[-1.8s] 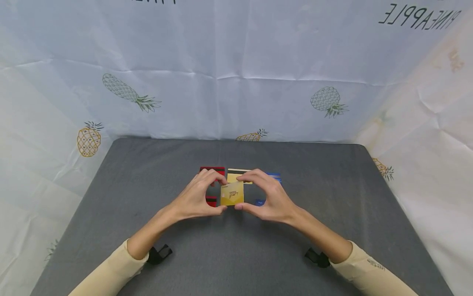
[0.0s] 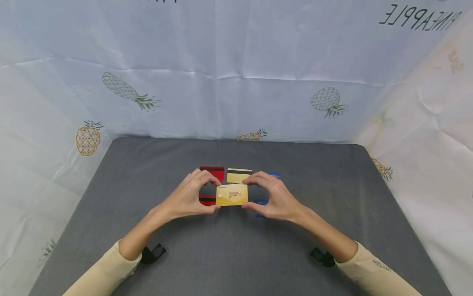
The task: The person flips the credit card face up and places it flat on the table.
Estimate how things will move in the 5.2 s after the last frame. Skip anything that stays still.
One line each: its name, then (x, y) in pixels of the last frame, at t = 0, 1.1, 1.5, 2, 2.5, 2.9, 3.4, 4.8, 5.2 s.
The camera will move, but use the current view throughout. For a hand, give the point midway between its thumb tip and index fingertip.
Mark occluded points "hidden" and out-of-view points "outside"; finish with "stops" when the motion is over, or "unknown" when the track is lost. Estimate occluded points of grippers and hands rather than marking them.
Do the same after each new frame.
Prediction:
gold credit card: (232, 195) (231, 199) (231, 201) (232, 205) (233, 205) (233, 205) (220, 202) stops
left hand: (218, 198) (221, 205) (221, 206) (221, 208) (221, 208) (219, 208) (216, 207) (189, 205) (190, 206)
right hand: (243, 198) (243, 204) (242, 206) (242, 209) (242, 209) (243, 210) (240, 208) (208, 205) (208, 208)

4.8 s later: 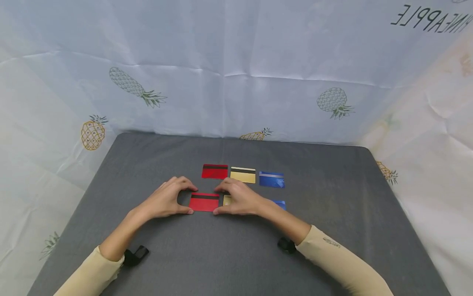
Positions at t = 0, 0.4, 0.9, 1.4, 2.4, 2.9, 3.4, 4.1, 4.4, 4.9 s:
red and pink credit card: (204, 202) (205, 202) (203, 204) (203, 202) (201, 194) (199, 191) (199, 189) stops
left hand: (193, 203) (193, 204) (192, 206) (190, 204) (188, 196) (189, 193) (189, 191) (191, 189) (192, 189) (194, 186)
right hand: (212, 204) (211, 206) (211, 205) (210, 203) (204, 198) (206, 195) stops

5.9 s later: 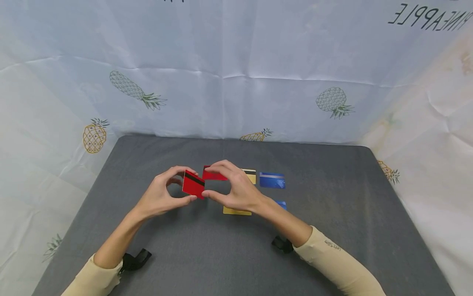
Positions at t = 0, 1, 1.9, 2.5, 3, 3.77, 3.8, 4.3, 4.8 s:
left hand: (192, 187) (196, 192) (197, 193) (194, 193) (194, 194) (187, 193) (187, 193) (186, 193) (183, 193)

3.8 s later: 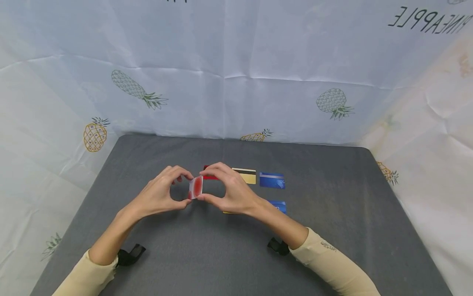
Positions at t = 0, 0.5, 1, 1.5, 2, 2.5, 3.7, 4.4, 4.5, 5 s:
red and pink credit card: (196, 187) (195, 187) (198, 185) (199, 190) (198, 193) (200, 197) (204, 201) (226, 202) stops
left hand: (188, 192) (187, 193) (183, 192) (182, 194) (183, 196) (185, 201) (187, 204) (197, 197) (199, 197) (209, 192)
right hand: (198, 188) (200, 188) (205, 190) (208, 194) (210, 197) (211, 202) (212, 206) (220, 197) (222, 196) (232, 191)

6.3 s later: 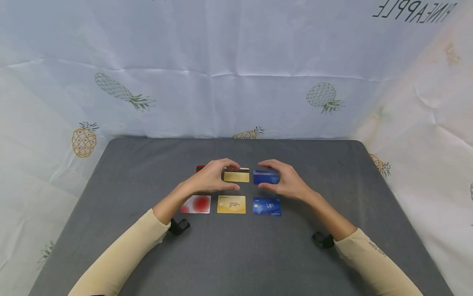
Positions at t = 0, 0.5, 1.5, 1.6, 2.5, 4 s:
left hand: (239, 180) (248, 177) (257, 179) (257, 179) (258, 179) (254, 172)
right hand: (259, 176) (266, 176) (275, 180) (275, 180) (276, 178) (271, 174)

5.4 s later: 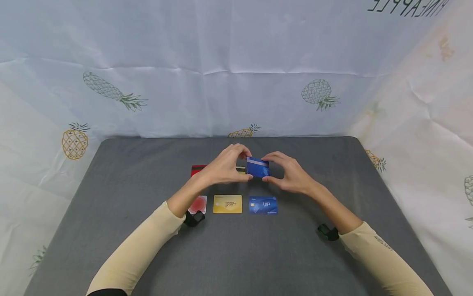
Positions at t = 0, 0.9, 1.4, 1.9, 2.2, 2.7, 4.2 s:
right hand: (263, 171) (261, 171) (260, 172) (260, 172) (259, 172) (262, 169) (259, 161)

